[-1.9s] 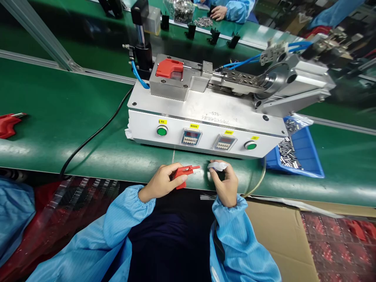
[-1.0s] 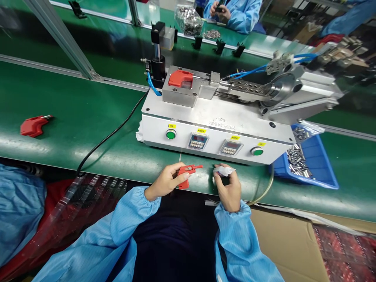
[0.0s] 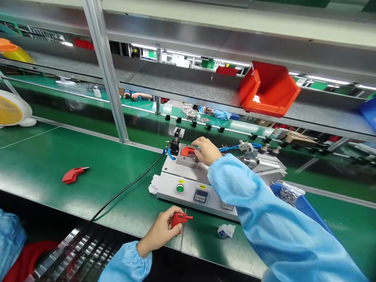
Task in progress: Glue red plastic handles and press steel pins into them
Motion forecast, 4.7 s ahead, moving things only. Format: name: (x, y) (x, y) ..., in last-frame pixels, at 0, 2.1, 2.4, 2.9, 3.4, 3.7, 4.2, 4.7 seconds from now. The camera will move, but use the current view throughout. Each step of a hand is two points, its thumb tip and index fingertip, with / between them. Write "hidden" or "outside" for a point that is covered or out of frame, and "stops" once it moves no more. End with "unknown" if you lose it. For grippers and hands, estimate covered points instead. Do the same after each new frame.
red plastic handle: (187, 151) (206, 178) stops
red plastic handle: (179, 220) (173, 228) (174, 228) (178, 221) (178, 220) (183, 178) (191, 152) (187, 154)
short steel pin: hidden hidden (300, 206) (205, 150) (198, 149) hidden hidden hidden
left hand: (183, 224)/(184, 217) (179, 230)/(177, 223) (179, 230)/(178, 223) (181, 224)/(183, 220) (180, 222)/(183, 217) (184, 178)/(184, 165) (190, 150)/(189, 151) (178, 192)/(180, 190)

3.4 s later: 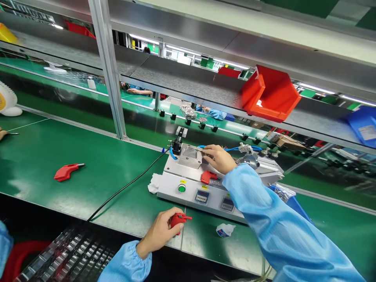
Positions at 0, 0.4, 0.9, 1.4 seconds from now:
red plastic handle: (178, 220) (186, 179) (193, 152) (190, 154)
left hand: (181, 222)/(183, 217) (188, 179)/(187, 165) (192, 150)/(190, 151) (180, 192)/(181, 190)
right hand: (205, 154)/(200, 152) (227, 176)/(222, 176) (244, 217)/(236, 215) (250, 211)/(245, 206)

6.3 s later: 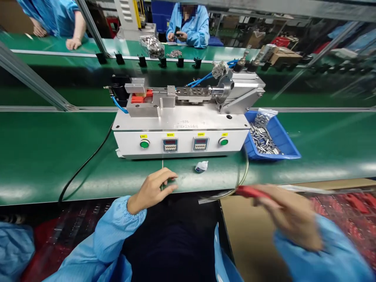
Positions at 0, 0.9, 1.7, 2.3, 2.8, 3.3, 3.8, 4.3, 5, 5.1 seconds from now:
small white glue bottle: (201, 167) (204, 164) (188, 183) (192, 178) (194, 180) (193, 179) (195, 177) (194, 172) (193, 172) (191, 173)
left hand: (175, 184)/(177, 179) (165, 176)/(163, 182) stops

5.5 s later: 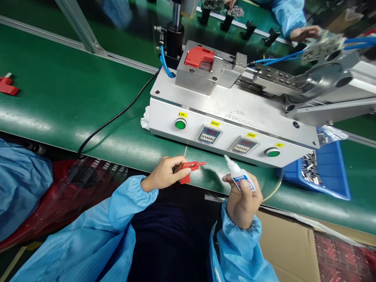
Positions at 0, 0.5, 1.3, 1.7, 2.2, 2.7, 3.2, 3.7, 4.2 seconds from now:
red plastic handle: (199, 57) (199, 57) (199, 57) (199, 57) (199, 57) (199, 57) (199, 57) (206, 52) (248, 63)
short steel pin: hidden hidden (324, 166) outside (270, 54) (239, 51) (235, 49) hidden hidden
left hand: (191, 168)/(184, 173) (190, 173)/(186, 177) (193, 173)/(187, 179) (193, 172)/(187, 178) (197, 168)/(191, 173) (197, 169)/(189, 173) (196, 171)/(188, 173) (197, 170)/(190, 174) (198, 165)/(195, 166)
right hand: (240, 176)/(236, 173) (230, 188)/(238, 172) (307, 159)/(321, 170) outside/(364, 165) (249, 56)/(243, 63) (242, 53)/(231, 60) (240, 49)/(229, 54) (218, 51)/(211, 54) (263, 56)/(256, 62)

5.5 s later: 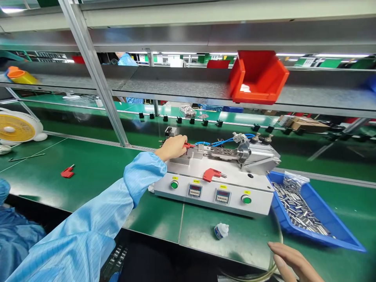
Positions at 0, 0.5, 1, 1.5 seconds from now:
red plastic handle: (187, 146) (186, 147) (183, 148) (180, 151)
left hand: (182, 147)/(184, 144) (181, 147)/(181, 146) (178, 152)/(178, 155) (171, 184)/(172, 185)

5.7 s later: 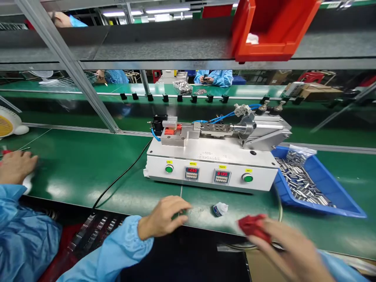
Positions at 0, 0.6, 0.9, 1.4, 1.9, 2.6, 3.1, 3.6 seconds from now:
small white glue bottle: (219, 209) (219, 209) (218, 213) (211, 222) (210, 220) (216, 220) (226, 211) (223, 214)
red plastic handle: (254, 227) (184, 206) (185, 211) (183, 206) stops
left hand: (185, 215)/(190, 208) (183, 203)/(183, 207) (184, 208)/(185, 211) (182, 203)/(183, 207) stops
right hand: (235, 229)/(235, 228) (219, 214)/(229, 200) (208, 211)/(209, 207) (201, 217)/(202, 214) (201, 215)/(203, 212) (204, 212)/(205, 213) (216, 204)/(215, 205) (211, 204)/(212, 210)

